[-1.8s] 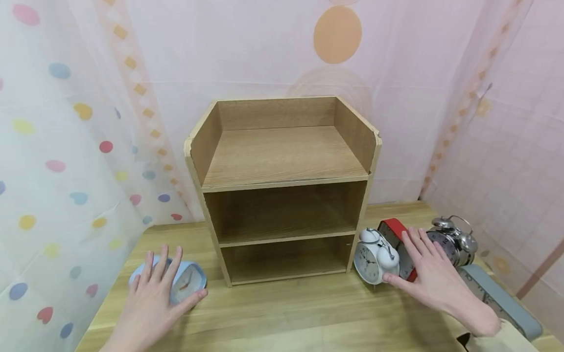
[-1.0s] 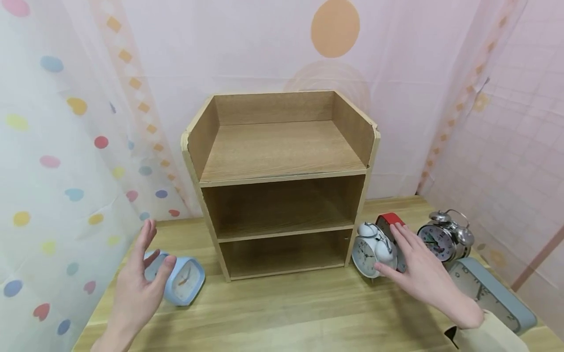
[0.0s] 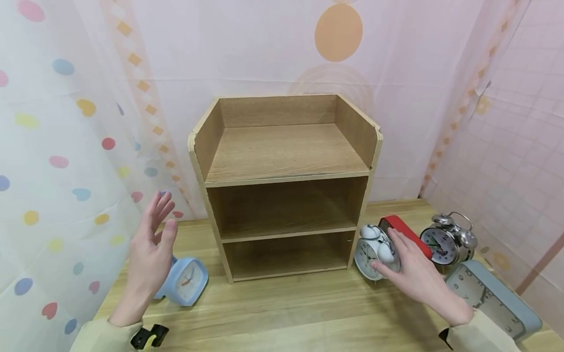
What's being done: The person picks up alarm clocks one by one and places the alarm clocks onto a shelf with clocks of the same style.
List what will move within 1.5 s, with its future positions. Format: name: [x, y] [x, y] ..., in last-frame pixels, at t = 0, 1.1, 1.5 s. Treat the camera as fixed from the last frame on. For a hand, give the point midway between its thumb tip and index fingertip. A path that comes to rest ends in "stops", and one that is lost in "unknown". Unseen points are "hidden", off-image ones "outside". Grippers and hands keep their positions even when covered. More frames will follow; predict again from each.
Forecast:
left hand: [160, 203] [175, 147] [181, 135]

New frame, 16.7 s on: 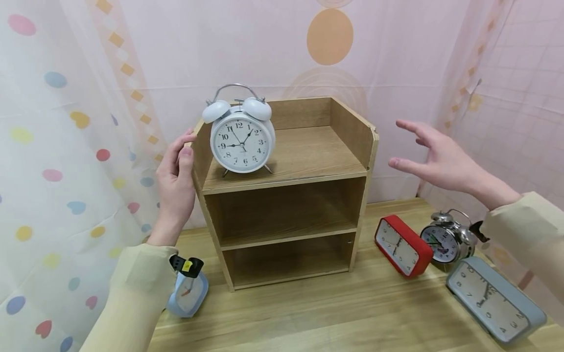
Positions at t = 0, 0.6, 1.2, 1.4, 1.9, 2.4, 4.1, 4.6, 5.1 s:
right hand: [377, 143] [376, 181] [381, 192] [385, 195] [405, 199] [423, 202] [437, 221] [436, 228] unknown

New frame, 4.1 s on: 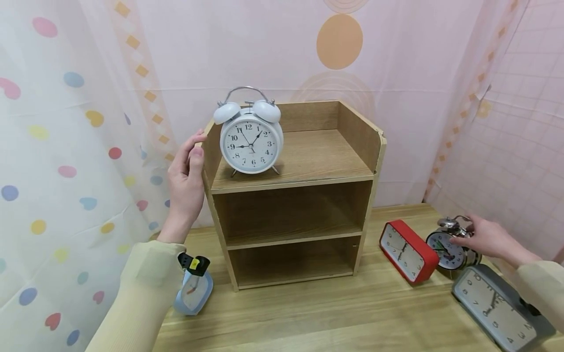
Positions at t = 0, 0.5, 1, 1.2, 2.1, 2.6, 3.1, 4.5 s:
silver twin-bell alarm clock: [453, 246] [452, 247] [451, 246] [451, 246] [449, 237] [453, 229] [449, 221] [432, 223]

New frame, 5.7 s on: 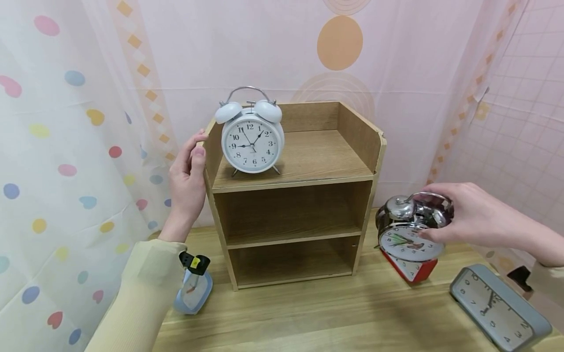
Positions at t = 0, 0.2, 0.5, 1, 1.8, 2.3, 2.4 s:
silver twin-bell alarm clock: [412, 229] [408, 228] [399, 221] [383, 209] [364, 179] [353, 158] [351, 153]
right hand: [400, 218] [396, 217] [390, 211] [374, 202] [356, 165] [344, 139] [343, 136]

